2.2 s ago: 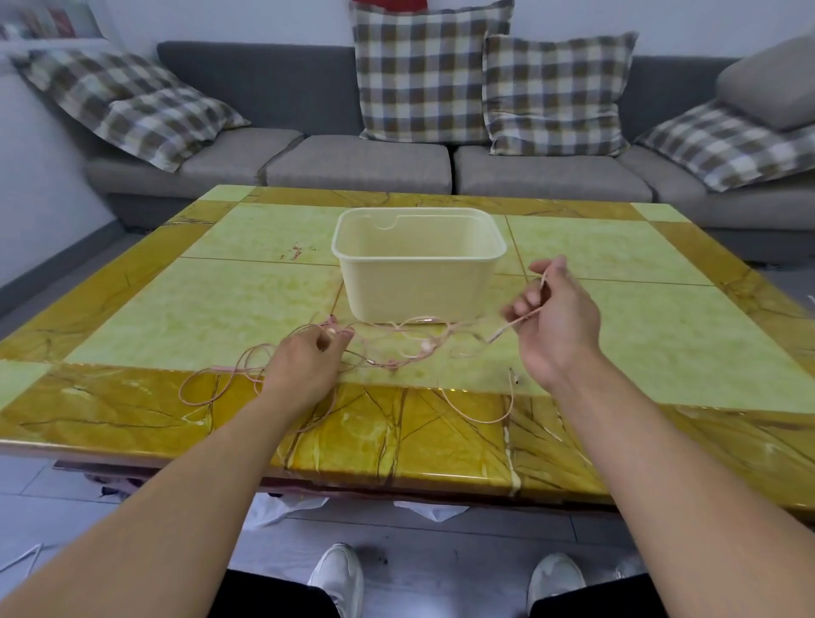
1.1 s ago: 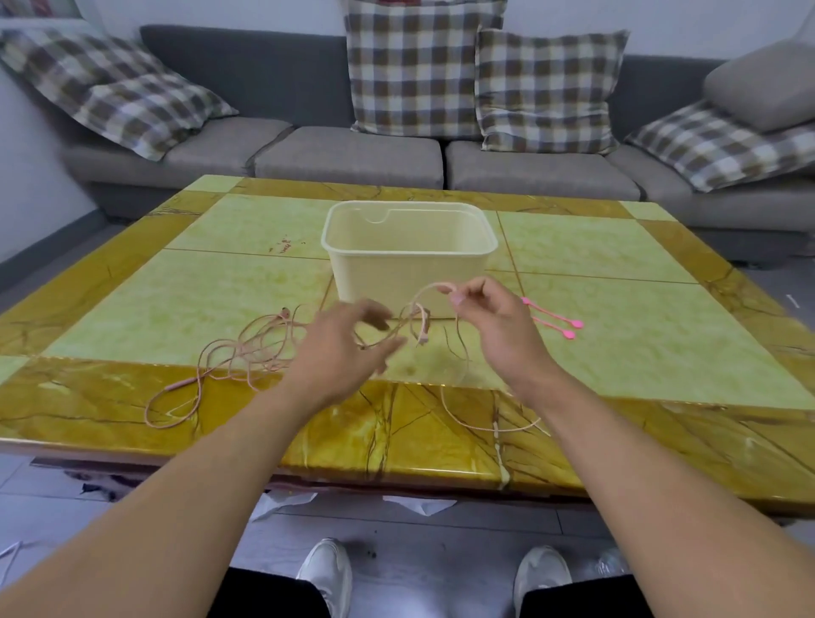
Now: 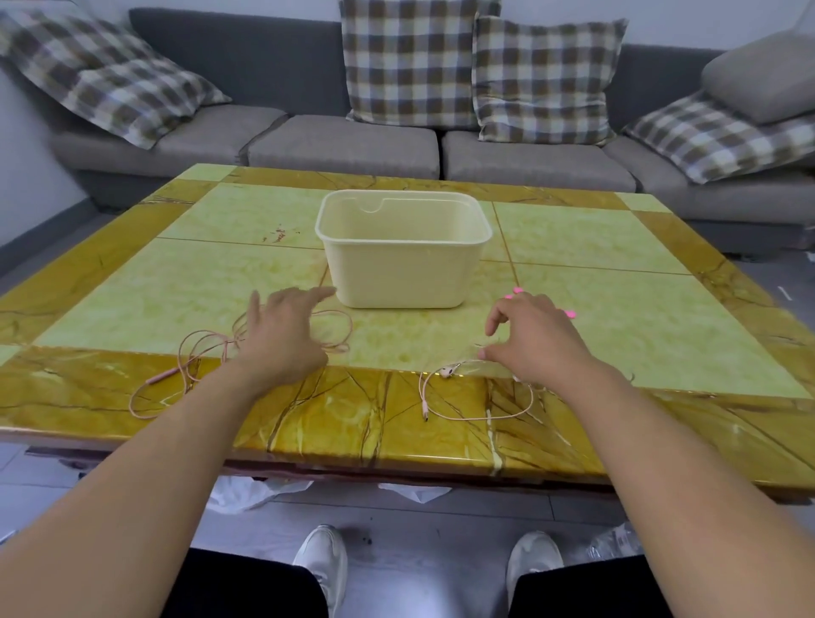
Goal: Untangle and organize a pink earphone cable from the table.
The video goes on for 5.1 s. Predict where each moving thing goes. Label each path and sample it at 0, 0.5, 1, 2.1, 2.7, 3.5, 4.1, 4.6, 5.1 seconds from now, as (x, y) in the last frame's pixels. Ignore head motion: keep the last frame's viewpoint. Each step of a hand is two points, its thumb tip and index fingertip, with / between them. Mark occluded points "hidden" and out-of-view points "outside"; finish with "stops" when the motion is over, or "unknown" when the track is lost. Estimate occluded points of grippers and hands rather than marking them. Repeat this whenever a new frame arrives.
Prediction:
pale pink earphone cable: (474, 389) (473, 387) (488, 361) (470, 359) (466, 370) (462, 355) (418, 353) (458, 350) (485, 334)
darker pink earphone cable: (216, 357) (247, 350) stops
left hand: (317, 357)/(329, 292) (455, 364)/(446, 354) (419, 319)/(434, 320) (434, 328)/(434, 313) (429, 315)/(428, 301) (423, 323)/(442, 304) (368, 272)/(392, 256) (439, 306)/(460, 345) (484, 345)/(520, 361)
right hand: (476, 354)/(488, 335) (461, 341)/(461, 349) (499, 322)/(503, 309) (463, 322)/(460, 330) (488, 328)/(473, 351) (474, 306)/(469, 322) (439, 366)/(426, 362) (467, 324)/(488, 343) (506, 288)/(504, 305)

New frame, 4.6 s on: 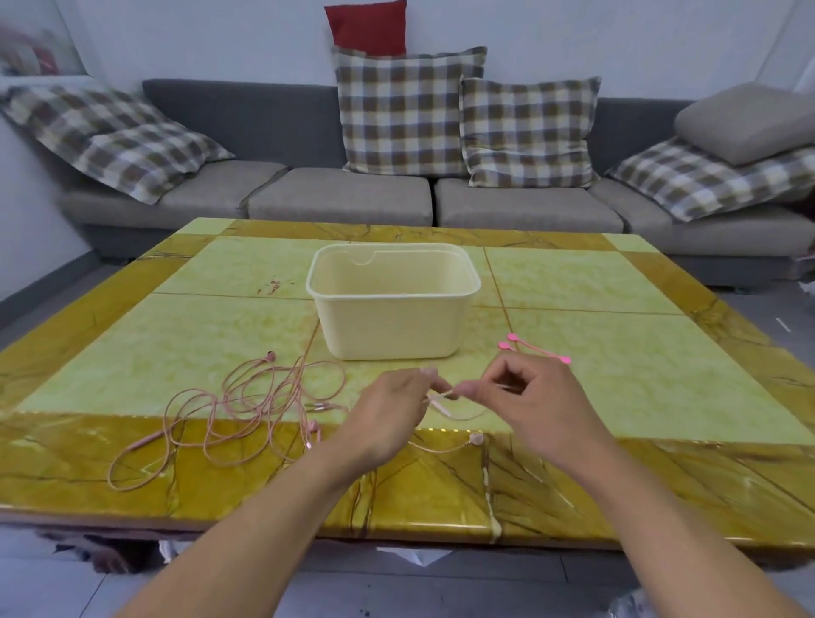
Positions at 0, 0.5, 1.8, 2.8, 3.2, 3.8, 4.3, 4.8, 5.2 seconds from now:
pale pink earphone cable: (448, 410) (476, 392) (415, 421) (412, 399) (442, 423) (410, 384) (439, 426) (417, 378) (395, 366)
left hand: (428, 362)/(452, 402) (475, 404)/(513, 420) (391, 372)/(412, 344) (406, 401)/(416, 343) (422, 394)/(458, 429) (402, 350)/(405, 321) (444, 376)/(451, 454) (434, 365)/(450, 330) (389, 383)/(425, 361)
right hand: (456, 385)/(478, 403) (494, 345)/(494, 360) (429, 437)/(440, 453) (424, 442)/(414, 444) (464, 384)/(465, 403) (425, 419)/(406, 416) (454, 392)/(461, 389) (426, 400)/(430, 439) (420, 427)/(421, 444)

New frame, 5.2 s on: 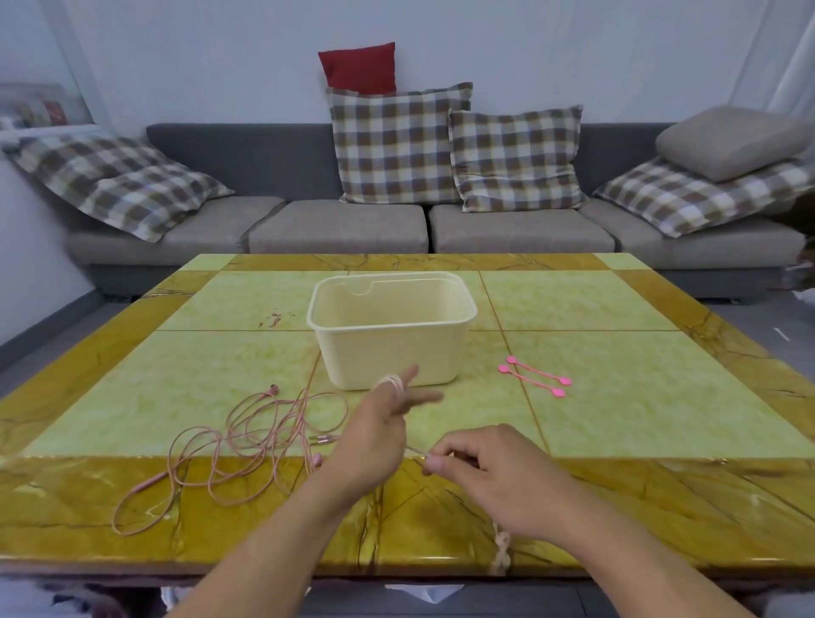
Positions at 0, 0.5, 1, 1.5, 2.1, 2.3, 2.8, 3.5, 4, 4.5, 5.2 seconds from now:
pale pink earphone cable: (397, 395) (431, 425) (386, 388) (430, 447) (435, 430) (436, 433) (453, 452) (460, 454) (457, 431) (468, 462) (463, 484)
left hand: (392, 412)/(426, 388) (443, 391)/(481, 408) (395, 397)/(409, 351) (443, 402)/(449, 470) (421, 397)/(402, 443) (427, 404)/(410, 449) (467, 411)/(438, 474) (459, 387)/(494, 411) (487, 423)/(483, 460) (494, 462)/(494, 493) (480, 492)/(491, 509)
right hand: (424, 455)/(426, 473) (459, 397)/(448, 415) (434, 448)/(418, 463) (446, 430)/(449, 435) (443, 421)/(426, 406) (442, 429)/(434, 417) (451, 432)/(444, 435) (456, 408)/(452, 409) (480, 412)/(467, 398) (471, 447)/(455, 426) (474, 472)/(457, 456)

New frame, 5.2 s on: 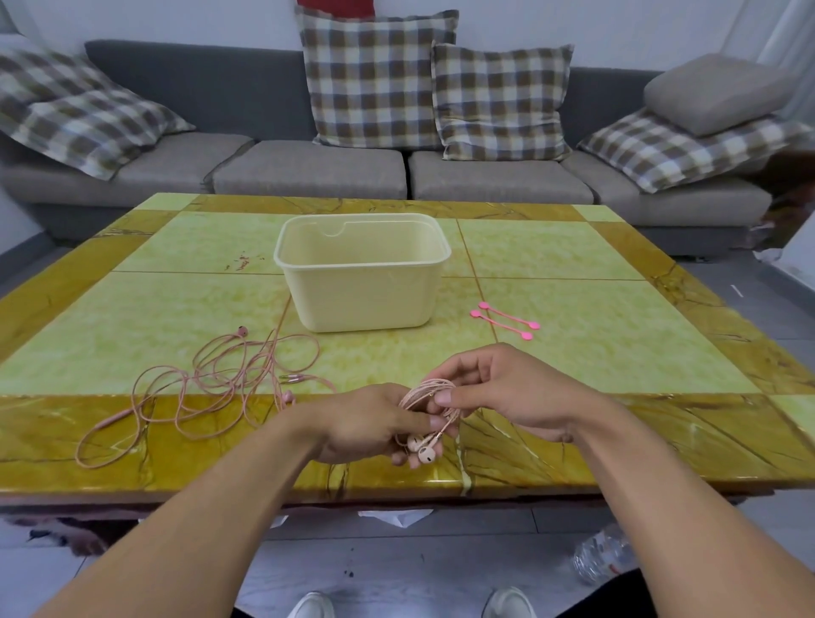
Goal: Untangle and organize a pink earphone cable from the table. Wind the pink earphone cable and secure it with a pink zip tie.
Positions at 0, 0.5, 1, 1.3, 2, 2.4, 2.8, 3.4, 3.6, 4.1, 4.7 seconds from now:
pale pink earphone cable: (429, 414) (429, 388) (430, 384) (423, 379) (460, 351) (445, 345) (448, 363) (418, 379) (404, 377) (399, 333) (394, 334)
bright pink zip tie: (502, 325) (502, 325) (502, 325) (502, 325) (502, 325) (497, 322) (484, 326) (409, 362) (401, 358) (408, 351) (383, 345)
left hand: (445, 421)/(455, 437) (434, 392)/(453, 396) (434, 419)/(443, 350) (461, 401)/(460, 407) (444, 343)/(450, 373) (431, 334)/(432, 365) (437, 349)/(438, 381) (403, 377)/(415, 394) (390, 361)/(408, 383) (392, 349)/(414, 360) (376, 322)/(396, 351)
right hand: (439, 403)/(424, 389) (438, 367)/(430, 356) (435, 374)/(426, 361) (425, 375)/(416, 362) (465, 358)/(461, 323) (517, 329)/(510, 324) (496, 322)/(487, 327) (416, 363)/(415, 375) (407, 358)/(403, 365) (394, 350)/(381, 343) (394, 362)/(386, 364)

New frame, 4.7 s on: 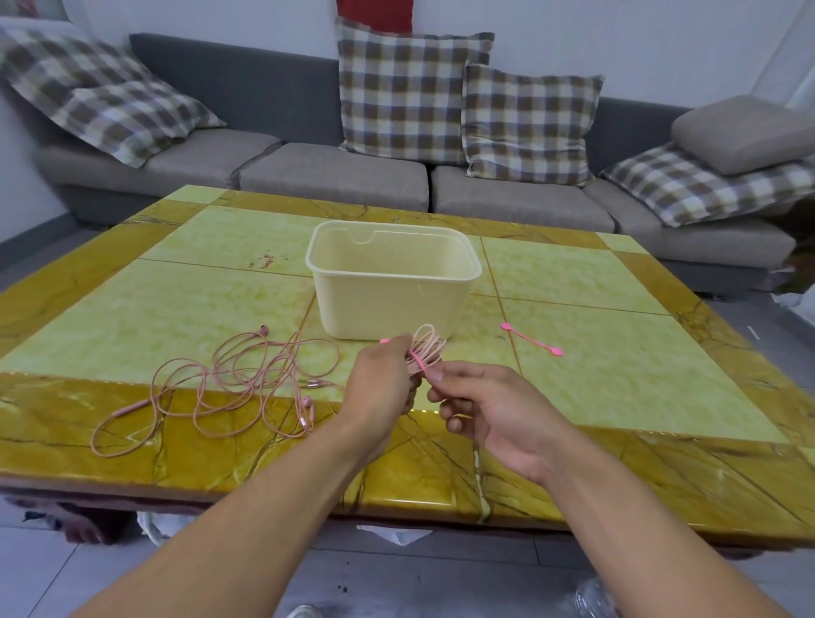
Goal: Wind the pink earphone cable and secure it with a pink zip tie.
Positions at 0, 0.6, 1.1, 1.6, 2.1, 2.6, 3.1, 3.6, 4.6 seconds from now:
pale pink earphone cable: (424, 349) (418, 347) (442, 391) (439, 422) (431, 419) (425, 426) (414, 413) (423, 401) (462, 408)
bright pink zip tie: (418, 361) (410, 355) (429, 377) (432, 404) (434, 405) (430, 409) (427, 389) (432, 374) (460, 388)
left hand: (406, 335)/(426, 367) (396, 321)/(406, 356) (445, 362)/(440, 372) (448, 414)/(440, 418) (446, 398)/(443, 433) (443, 396)/(448, 424) (438, 387)/(451, 399) (438, 371)/(454, 385) (465, 407)/(461, 394)
right hand: (424, 379)/(415, 380) (425, 388)/(421, 384) (438, 391)/(438, 389) (432, 402)/(430, 389) (430, 395)/(433, 384) (429, 412)/(449, 394) (423, 404)/(435, 381) (435, 377)/(436, 378) (464, 373)/(468, 374)

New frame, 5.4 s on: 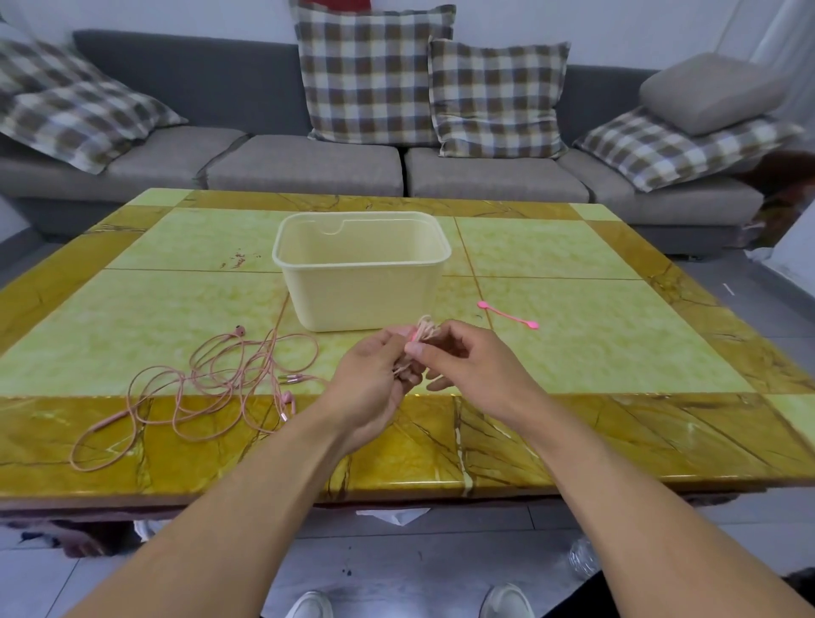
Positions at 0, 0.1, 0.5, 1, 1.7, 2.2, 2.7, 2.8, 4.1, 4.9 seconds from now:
pale pink earphone cable: (418, 345) (421, 350) (432, 350) (422, 355) (403, 374) (390, 372) (387, 372) (387, 373) (409, 384) (399, 365)
bright pink zip tie: (415, 335) (417, 339) (424, 339) (414, 345) (409, 352) (393, 348) (399, 357) (401, 360) (419, 361) (420, 359)
left hand: (409, 334)/(432, 335) (415, 339)/(433, 343) (431, 338)/(431, 342) (426, 354)/(421, 347) (411, 365)/(415, 363) (398, 361)/(398, 355) (389, 352)/(398, 353) (394, 351)/(399, 355) (415, 366)/(420, 357) (430, 364)/(419, 362)
right hand: (411, 344)/(414, 349) (410, 343)/(418, 351) (432, 330)/(423, 346) (414, 338)/(424, 359) (418, 357)/(410, 354) (405, 348)/(399, 344) (402, 359)/(401, 354) (404, 360)/(401, 357) (417, 362)/(428, 351) (413, 362)/(420, 358)

